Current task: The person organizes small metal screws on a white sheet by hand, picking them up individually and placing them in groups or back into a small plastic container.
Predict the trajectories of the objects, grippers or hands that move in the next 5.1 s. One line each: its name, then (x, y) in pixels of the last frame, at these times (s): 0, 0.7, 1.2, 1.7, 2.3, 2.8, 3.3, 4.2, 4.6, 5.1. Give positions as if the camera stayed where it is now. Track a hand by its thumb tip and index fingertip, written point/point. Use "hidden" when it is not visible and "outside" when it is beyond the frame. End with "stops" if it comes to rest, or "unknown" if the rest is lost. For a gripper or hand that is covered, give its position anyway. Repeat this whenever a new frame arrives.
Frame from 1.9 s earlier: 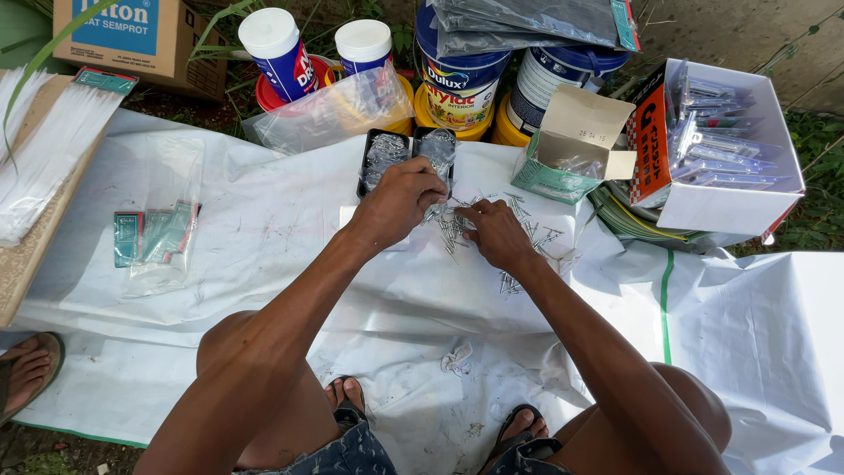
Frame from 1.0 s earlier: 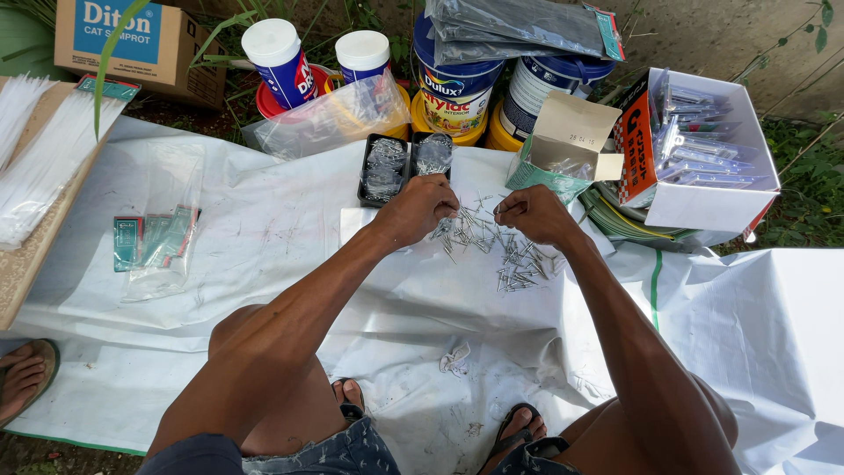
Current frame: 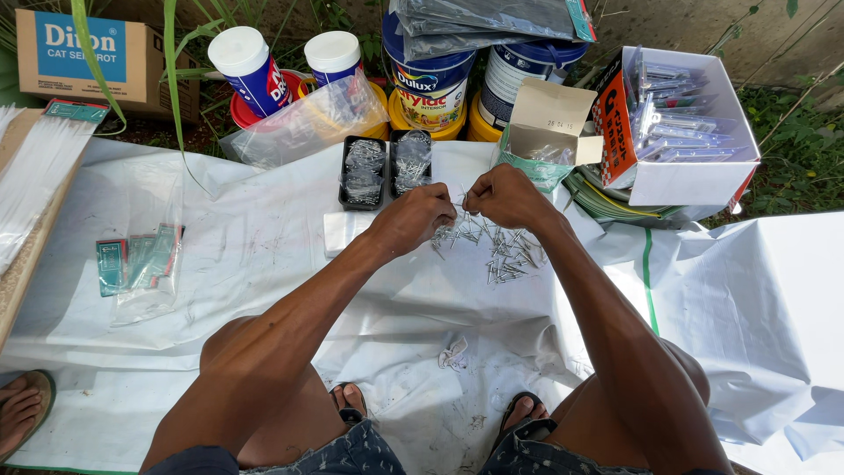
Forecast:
right hand: (466, 205)/(466, 205) (466, 201)/(467, 203) (464, 211)/(457, 202) (472, 240)/(470, 235) (474, 178)/(475, 174) (452, 191)/(453, 182) (481, 225)/(481, 217) (475, 240)/(479, 233) (476, 237)/(484, 232) (460, 201)/(461, 197)

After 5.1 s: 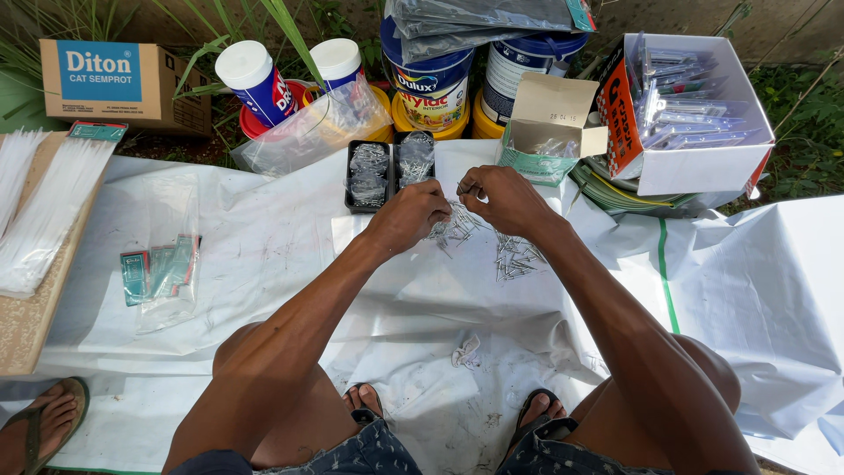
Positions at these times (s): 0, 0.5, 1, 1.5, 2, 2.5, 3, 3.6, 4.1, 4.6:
right hand: (461, 199)/(462, 195) (458, 195)/(451, 191) (481, 220)/(479, 209) (483, 222)/(484, 218) (480, 189)/(478, 185) (468, 197)/(465, 195) (461, 195)/(459, 192) (477, 219)/(472, 216) (476, 231)/(473, 229) (476, 175)/(479, 172)

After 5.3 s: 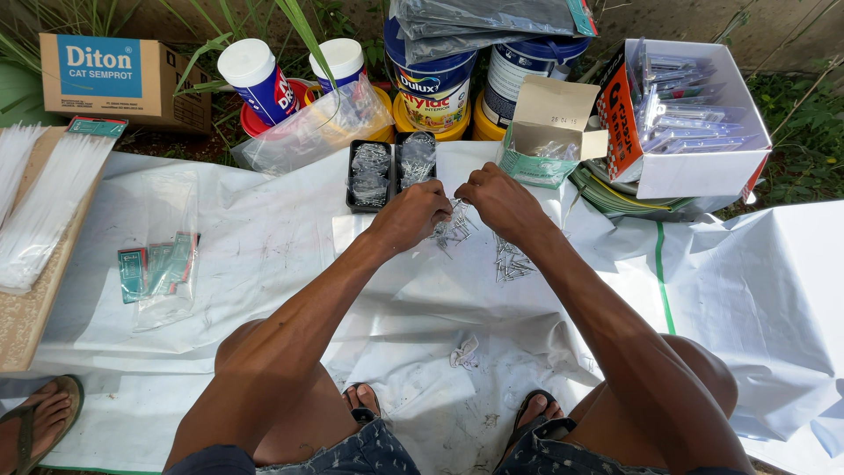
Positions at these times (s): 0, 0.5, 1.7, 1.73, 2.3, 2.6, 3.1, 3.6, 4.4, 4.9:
small clear plastic bag of screws: (446, 228) (444, 226) (440, 221) (441, 223) (441, 222) (439, 223) (440, 221) (440, 224) (447, 207) (467, 171)
left hand: (445, 217)/(449, 216) (443, 213)/(447, 214) (441, 213)/(441, 215) (441, 213)/(441, 215) (442, 212)/(444, 214) (442, 212)/(443, 214) (442, 212)/(441, 214) (442, 213)/(444, 216) (448, 190)/(453, 193) (461, 219)/(433, 144)
right hand: (464, 201)/(464, 201) (474, 236)/(465, 231) (466, 214)/(472, 213) (468, 206)/(472, 206) (452, 196)/(448, 191) (468, 180)/(464, 176) (475, 223)/(473, 221) (471, 186)/(471, 186) (455, 221)/(446, 197) (452, 182)/(459, 156)

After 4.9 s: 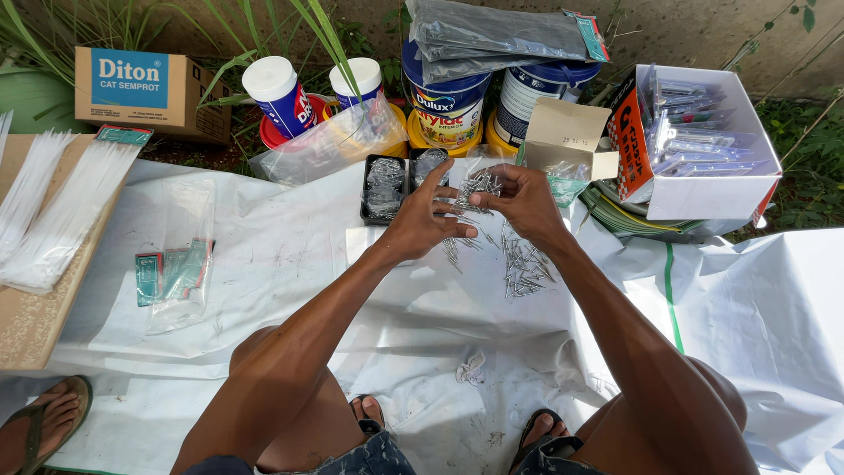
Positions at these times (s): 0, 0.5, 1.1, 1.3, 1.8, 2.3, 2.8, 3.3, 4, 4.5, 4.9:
small clear plastic bag of screws: (480, 189) (477, 197) (501, 192) (551, 162) (550, 156) (542, 160) (549, 166) stops
left hand: (473, 236)/(447, 162) (484, 218)/(480, 206) (483, 223)/(475, 207) (465, 239)/(462, 228) (454, 247)/(455, 237) (454, 248)/(455, 238) (416, 240)/(419, 239) (380, 239)/(385, 240) (373, 229)/(378, 231) (386, 246)/(375, 235) (373, 238)/(372, 235)
right hand: (466, 199)/(473, 175) (476, 178)/(476, 163) (508, 172)/(510, 161) (562, 141)/(562, 135) (564, 137)/(564, 134) (561, 147)/(559, 145) (557, 173)/(558, 165) (547, 188)/(547, 176) (532, 188)/(535, 177) (529, 192)/(531, 179) (532, 195)/(535, 181)

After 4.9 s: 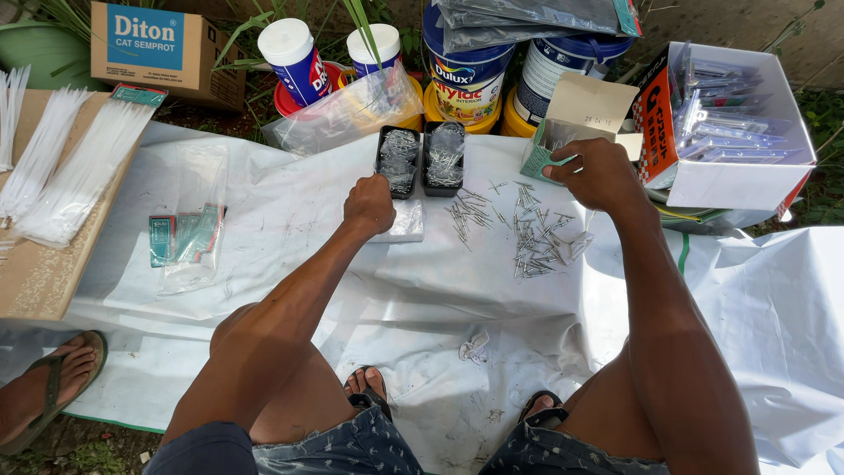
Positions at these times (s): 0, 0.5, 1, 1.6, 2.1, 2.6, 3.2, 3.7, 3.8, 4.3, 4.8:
small clear plastic bag: hidden (394, 219) (394, 215) (428, 169) (443, 170) (452, 174) (459, 193) (463, 185) (466, 182) (467, 182) (474, 178)
left hand: (384, 210)/(383, 207) (375, 209)/(379, 208) (378, 199)/(383, 201) (395, 147)/(387, 173) (439, 147)/(434, 143) (453, 152)/(448, 149) (471, 154)/(460, 154) (474, 160)/(464, 144) (475, 159)/(461, 128) (467, 156)/(469, 139) (463, 155)/(463, 154)
right hand: (549, 171)/(553, 157) (536, 174)/(537, 166) (416, 207)/(428, 198) (441, 184)/(440, 183) (460, 188)/(456, 191) (454, 176)/(463, 173) (455, 176)/(459, 178) (465, 175)/(468, 171) (466, 175)/(470, 169) (468, 178)/(472, 170) (464, 176)/(478, 155)

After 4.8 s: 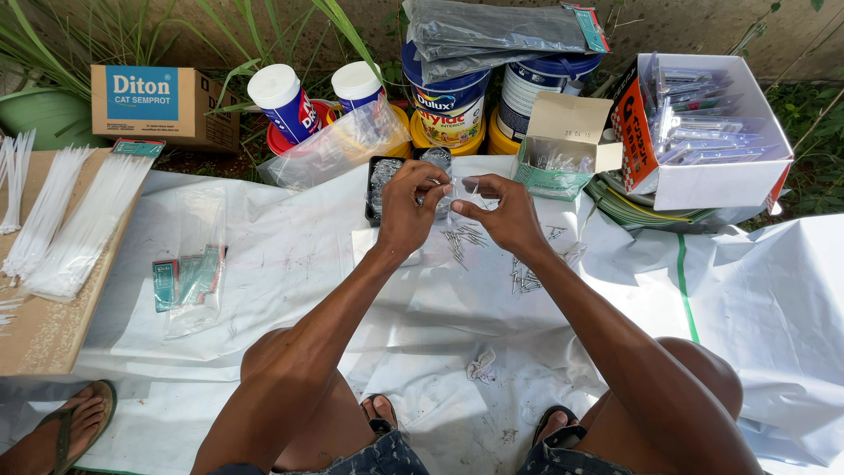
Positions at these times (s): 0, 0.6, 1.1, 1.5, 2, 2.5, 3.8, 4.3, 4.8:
small clear plastic bag: (462, 203) (462, 225) (459, 224) (461, 235) (450, 220) (455, 228) (460, 236) (460, 239) (457, 228)
left hand: (447, 183)/(447, 183) (457, 203)/(459, 198) (449, 202)/(454, 199) (452, 221)/(454, 215) (440, 215)/(437, 215) (445, 221)/(445, 222) (454, 225)/(456, 225) stops
right hand: (450, 203)/(463, 181) (470, 196)/(463, 181) (465, 207)/(460, 202) (474, 220)/(474, 219) (475, 227)/(470, 219) (487, 242)/(485, 240) (460, 211)/(456, 199) (467, 201)/(462, 191) (476, 244)/(475, 230)

